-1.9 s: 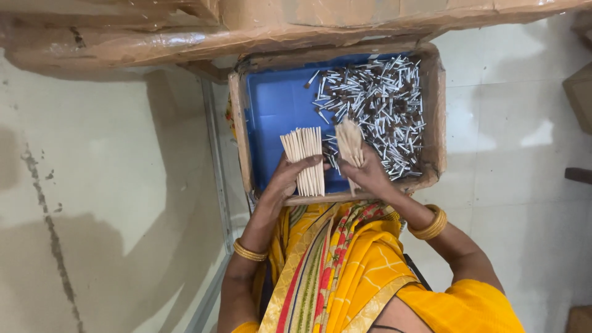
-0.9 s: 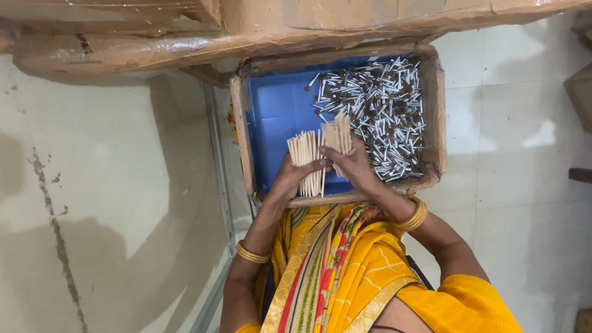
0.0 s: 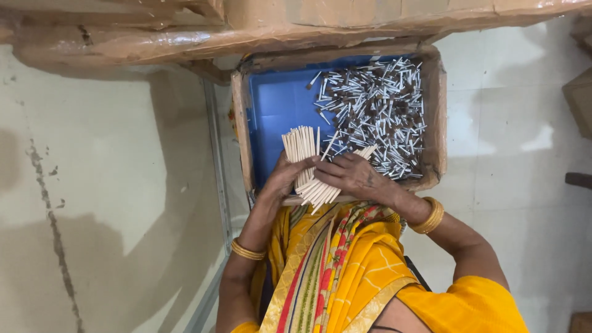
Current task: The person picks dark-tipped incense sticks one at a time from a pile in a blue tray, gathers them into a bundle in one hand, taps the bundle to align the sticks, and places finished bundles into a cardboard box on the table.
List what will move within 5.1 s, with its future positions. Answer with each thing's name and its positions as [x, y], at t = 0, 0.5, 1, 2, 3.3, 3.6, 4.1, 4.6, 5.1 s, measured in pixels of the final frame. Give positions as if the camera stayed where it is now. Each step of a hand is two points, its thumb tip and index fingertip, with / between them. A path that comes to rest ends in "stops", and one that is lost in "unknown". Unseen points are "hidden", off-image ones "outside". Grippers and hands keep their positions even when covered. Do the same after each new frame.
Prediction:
bundle of pale wooden sticks: [335, 179] [347, 147] [347, 165] [357, 141] [337, 147] [342, 151] [338, 175] [338, 147] [336, 151]
left hand: [316, 158]/[314, 148] [322, 161]/[323, 150] [321, 157]/[322, 148] [323, 161]/[323, 151] [317, 169]/[316, 143] [315, 166]/[319, 147] [312, 168]/[319, 146] [320, 168]/[321, 145] [318, 171]/[320, 150]
right hand: [334, 183]/[320, 172] [331, 152]/[332, 150] [342, 176]/[340, 161] [337, 146]/[340, 146] [321, 156]/[322, 148] [328, 156]/[328, 147] [326, 181]/[319, 164] [324, 154]/[324, 146] [321, 157]/[321, 144]

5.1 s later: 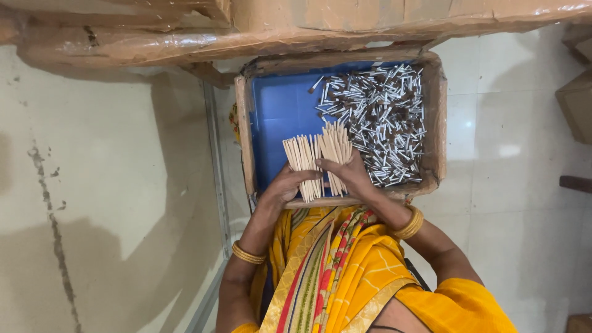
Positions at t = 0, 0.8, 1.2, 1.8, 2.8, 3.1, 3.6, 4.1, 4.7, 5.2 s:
bundle of pale wooden sticks: [336, 156] [330, 184] [336, 152] [353, 160] [349, 162] [334, 187] [340, 184] [331, 155] [341, 153] [352, 165]
right hand: [321, 163]/[321, 150] [324, 186]/[320, 170] [323, 160]/[324, 149] [340, 172]/[337, 156] [339, 172]/[338, 158] [328, 183]/[327, 168] [335, 182]/[326, 173] [318, 165]/[322, 147] [326, 161]/[328, 150] [344, 181]/[340, 164]

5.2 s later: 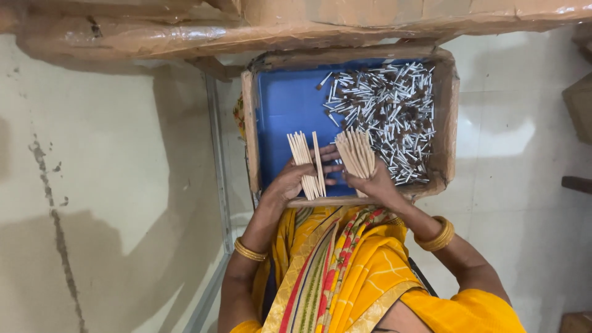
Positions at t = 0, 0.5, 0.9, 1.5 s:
bundle of pale wooden sticks: [306, 166] [304, 162] [306, 161] [296, 154]
bundle of pale wooden sticks: [357, 160] [336, 180] [335, 180] [347, 166]
left hand: [319, 169]/[332, 147] [316, 171]/[332, 149] [315, 166]/[328, 147] [309, 149]/[317, 131]
right hand: [348, 177]/[345, 159] [338, 177]/[325, 164] [338, 180]/[326, 167] [336, 162]/[342, 148]

